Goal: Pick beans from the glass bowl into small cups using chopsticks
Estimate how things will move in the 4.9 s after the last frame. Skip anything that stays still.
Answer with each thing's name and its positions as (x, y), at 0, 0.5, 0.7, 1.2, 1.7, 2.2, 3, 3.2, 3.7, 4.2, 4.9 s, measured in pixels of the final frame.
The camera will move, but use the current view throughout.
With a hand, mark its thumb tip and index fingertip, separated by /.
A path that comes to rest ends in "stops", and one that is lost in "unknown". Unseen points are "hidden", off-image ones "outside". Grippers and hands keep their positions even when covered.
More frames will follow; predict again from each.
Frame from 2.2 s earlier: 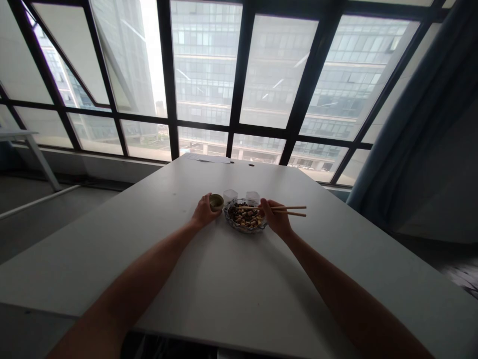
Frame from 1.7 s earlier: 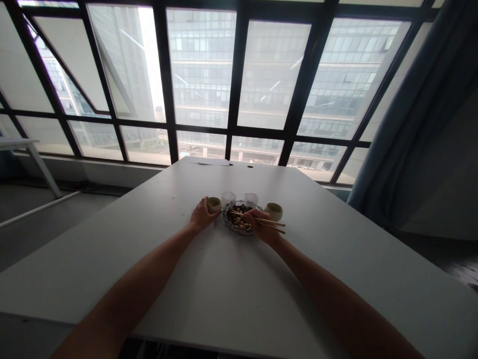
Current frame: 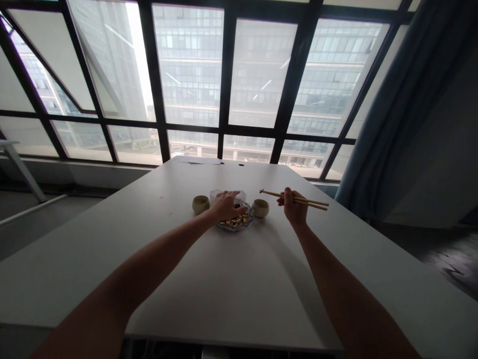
wooden chopsticks: (295, 199) (307, 201) (306, 201) (309, 199) (307, 201) (301, 202) (296, 200) (295, 201) (274, 201) (274, 203) (276, 207)
small green ceramic cup: (260, 208) (263, 208) (266, 203) (266, 199) (259, 207) stops
small clear plastic cup: (216, 195) (216, 195) (216, 195) (216, 195) (216, 195) (216, 196) (217, 196) (217, 196) (227, 190) (220, 194) (220, 193)
left hand: (244, 209)/(239, 193) (265, 216)/(261, 199) (264, 214)/(267, 196) (265, 209)/(268, 191) (264, 211)/(256, 195) (241, 199)/(241, 184) (229, 196)/(226, 186) (221, 197)/(218, 185) (230, 199)/(231, 182) (227, 193)/(220, 184) (204, 213)/(199, 196)
right hand: (285, 187)/(280, 196) (302, 189)/(298, 197) (301, 189)/(299, 197) (306, 187)/(304, 196) (303, 189)/(301, 197) (297, 189)/(294, 198) (290, 188)/(283, 197) (288, 188)/(282, 198) (269, 189)/(263, 197) (267, 192)/(261, 200) (267, 195)/(262, 203)

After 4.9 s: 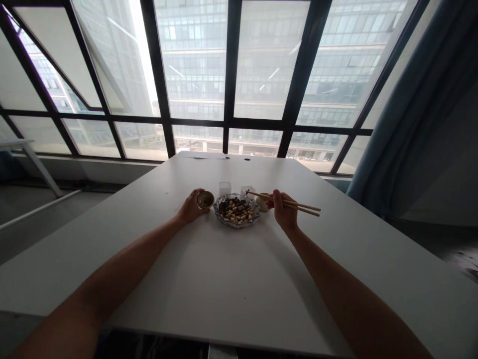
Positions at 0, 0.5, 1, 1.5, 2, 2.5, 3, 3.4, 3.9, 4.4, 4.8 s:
wooden chopsticks: (285, 202) (285, 202) (285, 202) (285, 200) (276, 199) (274, 203) (277, 207) stops
left hand: (209, 209)/(204, 191) (207, 208)/(204, 191) (207, 208)/(204, 191) (209, 206)/(201, 192) (221, 190)/(217, 179) (224, 191)/(231, 177) (230, 192)/(226, 181) (253, 197)/(256, 181) (249, 193)/(255, 179) (263, 205)/(270, 194) (261, 201)/(273, 192)
right hand: (274, 190)/(269, 198) (275, 190)/(270, 197) (276, 189)/(270, 198) (276, 189)/(271, 197) (267, 189)/(263, 199) (266, 194)/(262, 204) (268, 197)/(264, 208) (268, 198)/(263, 209) stops

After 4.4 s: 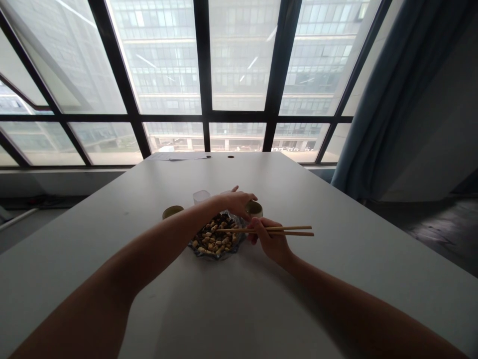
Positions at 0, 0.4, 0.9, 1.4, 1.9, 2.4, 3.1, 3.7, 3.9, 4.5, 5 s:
wooden chopsticks: (266, 230) (263, 231) (263, 231) (298, 207) (264, 186) (266, 183) (268, 187) (285, 191) (283, 194) (279, 197) (285, 194)
left hand: (249, 218)/(257, 201) (247, 212)/(260, 200) (250, 212)/(256, 194) (245, 208)/(247, 191) (184, 198)/(186, 195) (171, 201)/(179, 200) (191, 203)/(192, 197) (254, 221)/(254, 202) (252, 220)/(261, 195) (250, 214)/(265, 201) (253, 219)/(258, 193)
right hand: (253, 219)/(249, 231) (252, 219)/(248, 233) (251, 219)/(248, 233) (282, 190)/(274, 210) (244, 188)/(256, 200) (248, 181)/(258, 196) (251, 184)/(260, 200) (264, 186)/(267, 202) (263, 190)/(269, 203) (256, 199)/(266, 210) (265, 189)/(270, 201)

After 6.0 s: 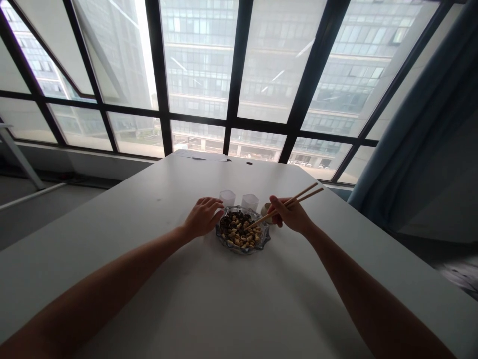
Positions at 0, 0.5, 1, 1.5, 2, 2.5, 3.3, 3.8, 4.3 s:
wooden chopsticks: (284, 207) (283, 207) (276, 209) (306, 195) (310, 195) (266, 216) (265, 218) (296, 201) (308, 205)
left hand: (222, 211)/(224, 210) (219, 212)/(223, 210) (208, 202)/(209, 198) (207, 198)/(203, 196) (212, 209)/(207, 198) (212, 222)/(210, 201) stops
right hand: (268, 197)/(269, 215) (268, 198)/(268, 214) (263, 202)/(266, 218) (289, 186)/(284, 200) (295, 184)/(288, 200) (257, 206)/(252, 219) (249, 210)/(249, 223) (284, 189)/(277, 202) (294, 196)/(291, 207)

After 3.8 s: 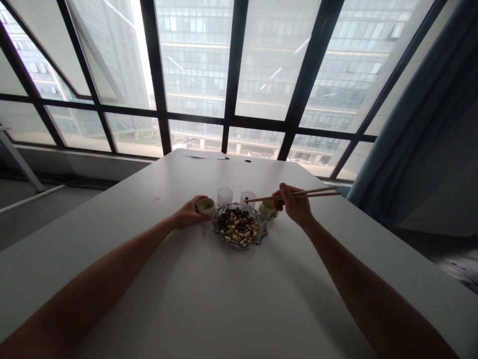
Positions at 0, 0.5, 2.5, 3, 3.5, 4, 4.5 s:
wooden chopsticks: (292, 195) (304, 199) (239, 205) (263, 205) (263, 205) (262, 205) (266, 201)
left hand: (212, 219)/(209, 199) (211, 218)/(208, 199) (210, 215)/(206, 194) (210, 214)/(204, 193) (210, 213)/(202, 193) (210, 212)/(202, 194) (210, 208)/(203, 191)
right hand: (279, 184)/(274, 198) (290, 190)/(288, 202) (223, 197)/(229, 210) (246, 198)/(246, 211) unknown

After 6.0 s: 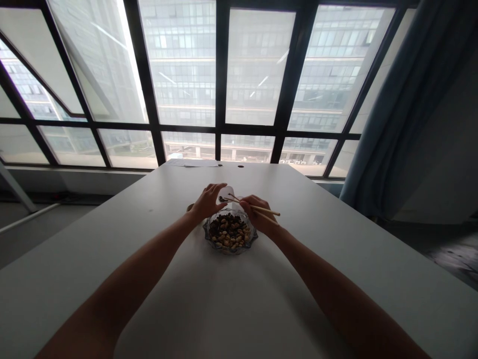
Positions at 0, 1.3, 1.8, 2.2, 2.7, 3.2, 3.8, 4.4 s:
wooden chopsticks: (252, 207) (259, 202) (270, 195) (247, 204) (255, 199) (260, 206) (256, 206) (253, 210)
small clear plastic cup: (226, 195) (217, 204) stops
left hand: (226, 203)/(227, 185) (215, 210)/(212, 204) (208, 209)/(210, 206) (207, 210)/(210, 204) (207, 209)/(209, 204) (206, 210)/(196, 199) stops
right hand: (240, 202)/(239, 206) (246, 195)/(248, 208) (260, 187)/(258, 199) (235, 198)/(235, 205) (242, 193)/(242, 204) (241, 203)/(250, 217) (237, 203)/(247, 216) (236, 205)/(243, 218)

